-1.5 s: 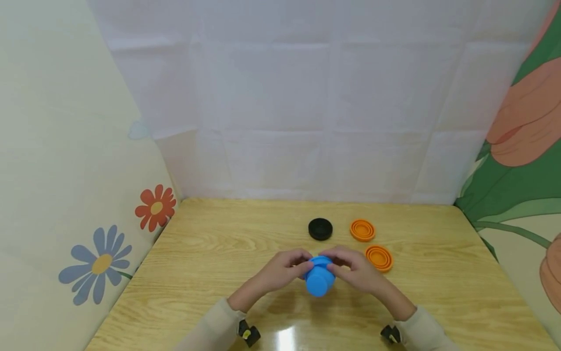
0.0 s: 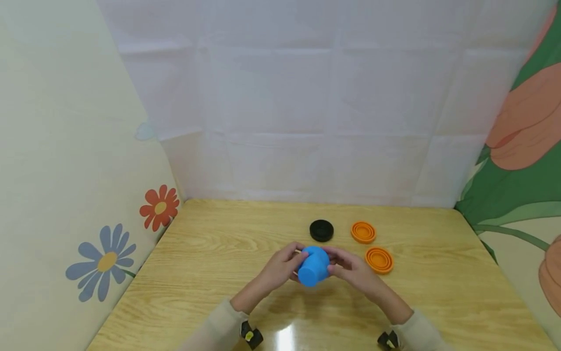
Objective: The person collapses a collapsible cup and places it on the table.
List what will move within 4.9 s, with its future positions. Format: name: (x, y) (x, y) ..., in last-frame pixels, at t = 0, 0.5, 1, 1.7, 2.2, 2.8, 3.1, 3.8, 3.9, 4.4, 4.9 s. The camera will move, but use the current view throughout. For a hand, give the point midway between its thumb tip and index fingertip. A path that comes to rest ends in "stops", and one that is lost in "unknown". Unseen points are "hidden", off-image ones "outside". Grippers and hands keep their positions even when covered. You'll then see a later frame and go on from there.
blue collapsible cup: (314, 266) (319, 269) (323, 273) (321, 266) (324, 268) (323, 272) (323, 272) (321, 273) (321, 271) (325, 268) (322, 277)
left hand: (291, 251) (293, 253) (296, 261) (295, 256) (301, 256) (301, 260) (301, 260) (298, 264) (298, 262) (301, 260) (302, 266)

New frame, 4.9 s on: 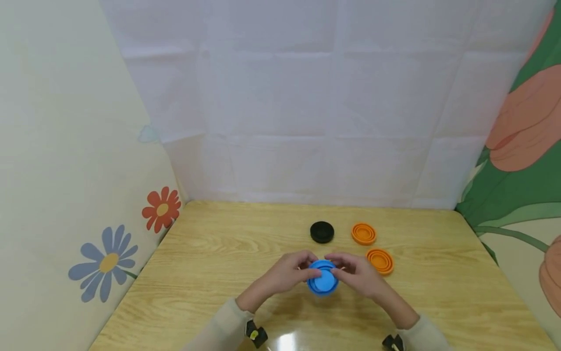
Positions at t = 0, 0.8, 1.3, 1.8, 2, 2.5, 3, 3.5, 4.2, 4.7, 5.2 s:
blue collapsible cup: (323, 278) (322, 268) (323, 269) (323, 263) (322, 265) (323, 271) stops
left hand: (302, 267) (300, 259) (300, 256) (296, 252) (295, 251) (297, 260) (298, 265) (300, 263) stops

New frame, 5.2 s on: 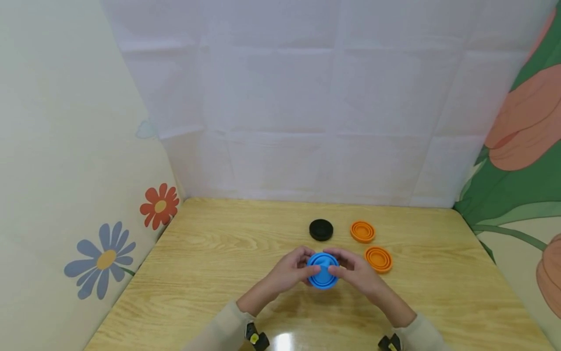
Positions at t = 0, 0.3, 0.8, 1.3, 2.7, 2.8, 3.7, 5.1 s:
left hand: (301, 260) (301, 260) (301, 260) (302, 260) (298, 260) (297, 261) (296, 263) (303, 272)

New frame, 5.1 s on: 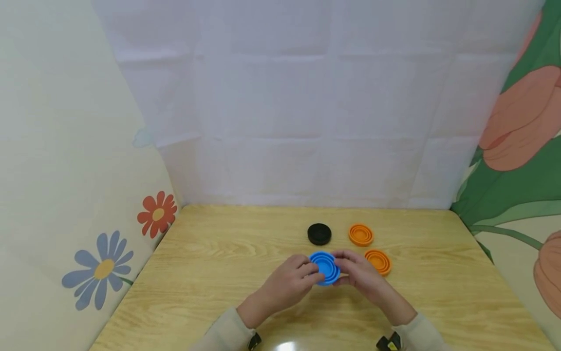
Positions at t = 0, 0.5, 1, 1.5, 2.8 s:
blue collapsible cup: (324, 268) (320, 271) (317, 263) (307, 256) (279, 241)
left hand: (302, 277) (293, 277) (287, 255) (280, 247) (253, 233)
right hand: (312, 256) (308, 257) (307, 253) (296, 245) (270, 233)

